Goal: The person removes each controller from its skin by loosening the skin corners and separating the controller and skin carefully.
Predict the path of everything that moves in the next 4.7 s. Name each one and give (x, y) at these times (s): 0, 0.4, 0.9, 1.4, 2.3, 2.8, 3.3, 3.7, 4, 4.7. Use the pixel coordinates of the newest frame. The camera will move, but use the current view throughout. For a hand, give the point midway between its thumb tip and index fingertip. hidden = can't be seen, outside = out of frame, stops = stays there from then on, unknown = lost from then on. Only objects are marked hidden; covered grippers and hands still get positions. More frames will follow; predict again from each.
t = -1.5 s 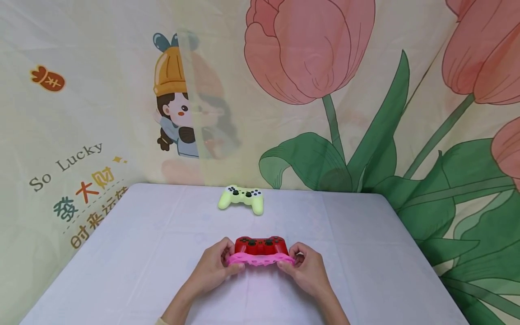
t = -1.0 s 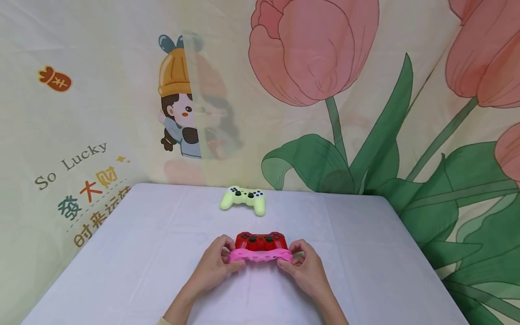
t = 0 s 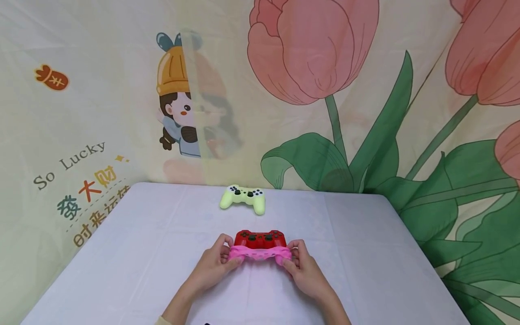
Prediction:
pink silicone controller skin: (260, 254) (260, 253) (260, 252) (261, 251) (261, 261) (260, 261) (259, 262) (258, 266) (258, 269) (259, 274)
left hand: (237, 255) (235, 255) (236, 254) (238, 253) (238, 262) (241, 262) (236, 261) (240, 264) (239, 268) (239, 273)
right hand: (281, 256) (281, 255) (281, 254) (278, 255) (281, 266) (279, 260) (272, 265) (273, 267) stops

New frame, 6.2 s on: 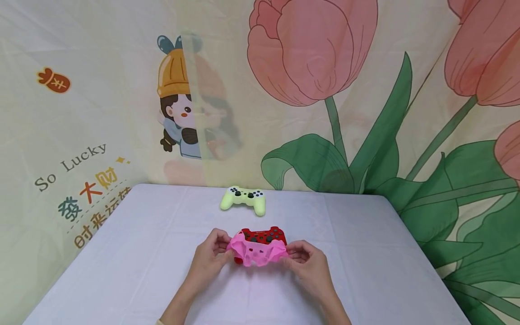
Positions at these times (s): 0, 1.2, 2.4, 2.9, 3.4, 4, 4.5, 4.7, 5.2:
right hand: (281, 254) (277, 264) (276, 253) (278, 248) (281, 245) (277, 249) (282, 246) (284, 245) (288, 244)

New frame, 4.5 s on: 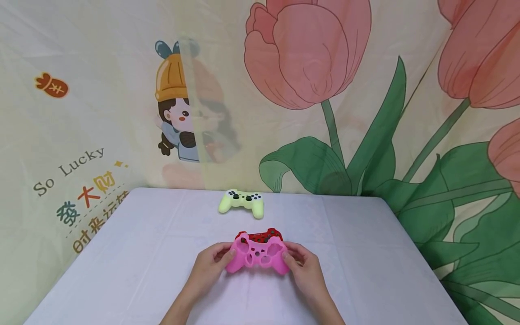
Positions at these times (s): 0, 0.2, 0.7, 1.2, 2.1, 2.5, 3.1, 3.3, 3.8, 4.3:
pink silicone controller skin: (258, 254) (259, 252) (261, 251) (291, 244) (354, 241) (363, 246) (365, 250) stops
left hand: (235, 249) (234, 250) (237, 250) (265, 241) (328, 239) (339, 244) (338, 246) (330, 241) (278, 220) (238, 230)
right hand: (280, 248) (282, 248) (286, 246) (316, 240) (375, 235) (385, 240) (384, 244) (385, 243) (360, 231) (318, 230)

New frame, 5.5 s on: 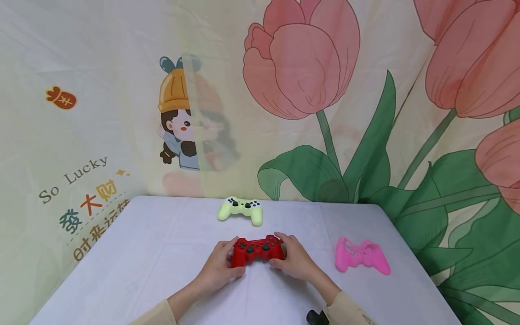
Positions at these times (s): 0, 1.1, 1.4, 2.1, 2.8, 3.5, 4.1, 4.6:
red game controller: (258, 249) (274, 241) (293, 234) (334, 223) (345, 221) (347, 224) stops
left hand: (239, 255) (258, 245) (276, 238) (315, 226) (326, 225) (329, 229) (332, 231) (319, 225)
right hand: (269, 249) (287, 241) (307, 235) (347, 225) (359, 224) (362, 228) (366, 227) (359, 222)

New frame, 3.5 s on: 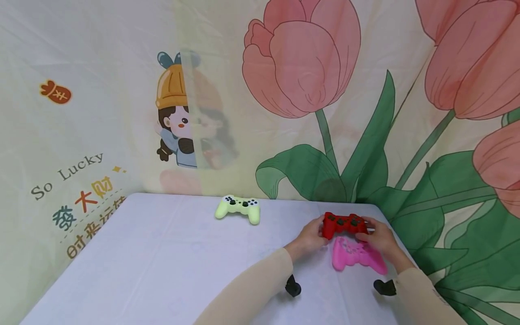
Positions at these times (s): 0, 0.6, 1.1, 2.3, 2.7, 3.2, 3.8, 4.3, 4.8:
white controller in light green skin: (237, 207) (237, 207) (237, 207) (237, 207) (237, 207) (238, 207) (239, 206) (243, 208) (255, 216)
left hand: (327, 229) (330, 230) (316, 224) (232, 198) (217, 201) (215, 204) (220, 205) (224, 209) (236, 218)
right hand: (359, 227) (363, 227) (356, 221) (292, 210) (271, 210) (257, 211) (253, 210) (256, 212) (271, 221)

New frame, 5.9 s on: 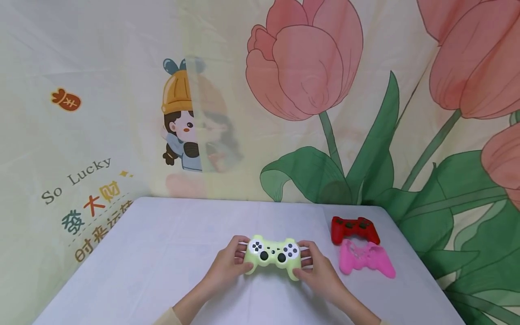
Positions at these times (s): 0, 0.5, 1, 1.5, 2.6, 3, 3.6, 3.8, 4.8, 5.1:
white controller in light green skin: (272, 253) (272, 258) (271, 261) (271, 260) (271, 265) stops
left hand: (250, 256) (250, 259) (250, 256) (254, 249) (256, 256) (262, 255) (259, 263) (258, 266) stops
right hand: (293, 259) (292, 265) (292, 268) (291, 260) (281, 259) (281, 259) (283, 263) stops

